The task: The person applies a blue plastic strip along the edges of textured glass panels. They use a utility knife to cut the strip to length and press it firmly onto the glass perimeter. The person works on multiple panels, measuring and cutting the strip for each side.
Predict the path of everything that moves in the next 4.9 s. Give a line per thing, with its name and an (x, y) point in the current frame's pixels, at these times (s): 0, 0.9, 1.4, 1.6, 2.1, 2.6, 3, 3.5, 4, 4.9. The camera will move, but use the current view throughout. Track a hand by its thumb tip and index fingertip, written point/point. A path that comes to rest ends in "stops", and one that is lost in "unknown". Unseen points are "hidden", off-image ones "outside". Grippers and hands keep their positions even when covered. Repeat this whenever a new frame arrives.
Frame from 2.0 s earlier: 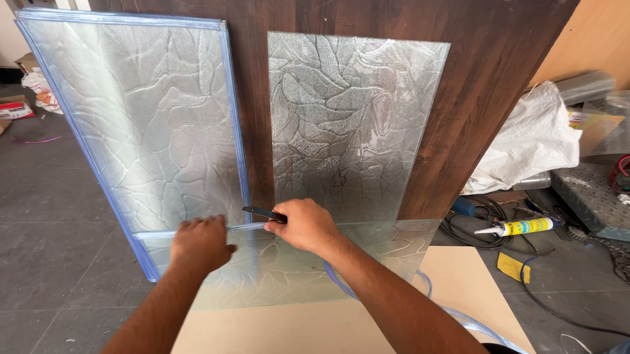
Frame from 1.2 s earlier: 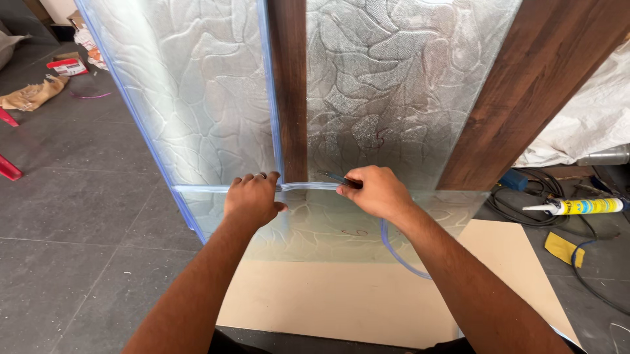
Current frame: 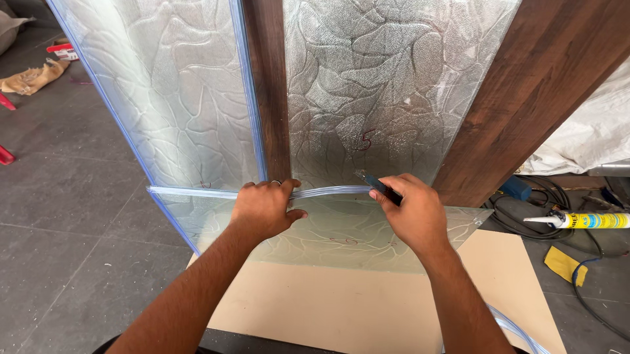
textured glass panel: (315, 236) (320, 235) (281, 237) (280, 239) (281, 231) (278, 229) stops
blue plastic edge strip: (335, 190) (344, 197) (333, 203) (335, 200) (342, 199) (356, 197) (362, 197) (384, 202) (348, 203) (358, 199)
dark utility knife: (383, 189) (383, 199) (404, 197) (401, 195) (404, 194) (419, 192) (443, 195) (444, 195) (445, 195) (456, 202)
left hand: (304, 216)/(295, 185) (327, 219)/(322, 195) (276, 223)/(271, 202) (310, 224)/(303, 196) (321, 216)/(309, 194) (347, 223)/(332, 197) (353, 222)/(335, 200) (376, 224)/(362, 201) (409, 227)/(398, 201) (423, 222)/(414, 192)
right hand: (372, 193)/(379, 184) (374, 207)/(377, 197) (392, 209)/(400, 200) (387, 201)/(396, 192) (392, 204)/(402, 196) (404, 203)/(416, 194) (431, 205)/(435, 196) (440, 205)/(438, 194) (442, 206)/(437, 196) (448, 205)/(440, 197)

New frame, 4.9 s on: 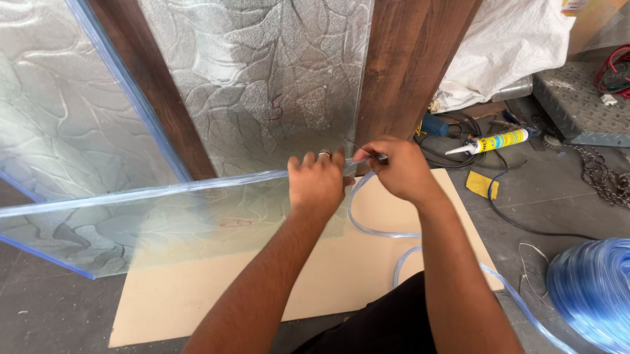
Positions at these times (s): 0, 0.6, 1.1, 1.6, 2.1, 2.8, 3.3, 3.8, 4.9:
blue plastic edge strip: (281, 174) (257, 170) (251, 172) (240, 174) (241, 175) (272, 171) (303, 168) (254, 175) (266, 175)
dark utility knife: (376, 155) (361, 158) (354, 156) (356, 156) (354, 159) (351, 162) (349, 160) (353, 160) (395, 147)
left hand: (351, 182)/(336, 154) (331, 184)/(316, 141) (228, 197)/(211, 160) (159, 204)/(129, 174) (93, 218)/(38, 190) (260, 196)/(250, 160) (300, 185)/(289, 151) (319, 190)/(310, 147) (342, 164)/(340, 159)
right hand: (369, 160)/(360, 154) (361, 163)/(354, 147) (359, 161)/(350, 147) (361, 162)/(353, 150) (360, 165)/(351, 151) (360, 168)/(351, 150) (359, 169)/(351, 152) (360, 170)/(347, 152) (394, 168)/(392, 161)

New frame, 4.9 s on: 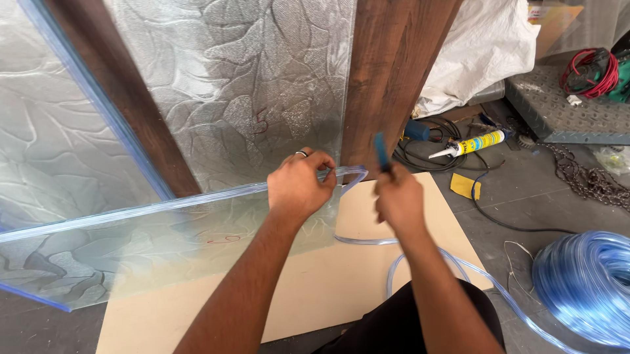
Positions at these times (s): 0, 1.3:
dark utility knife: (382, 155) (343, 188)
right hand: (383, 176)/(379, 169) (342, 200)/(347, 203)

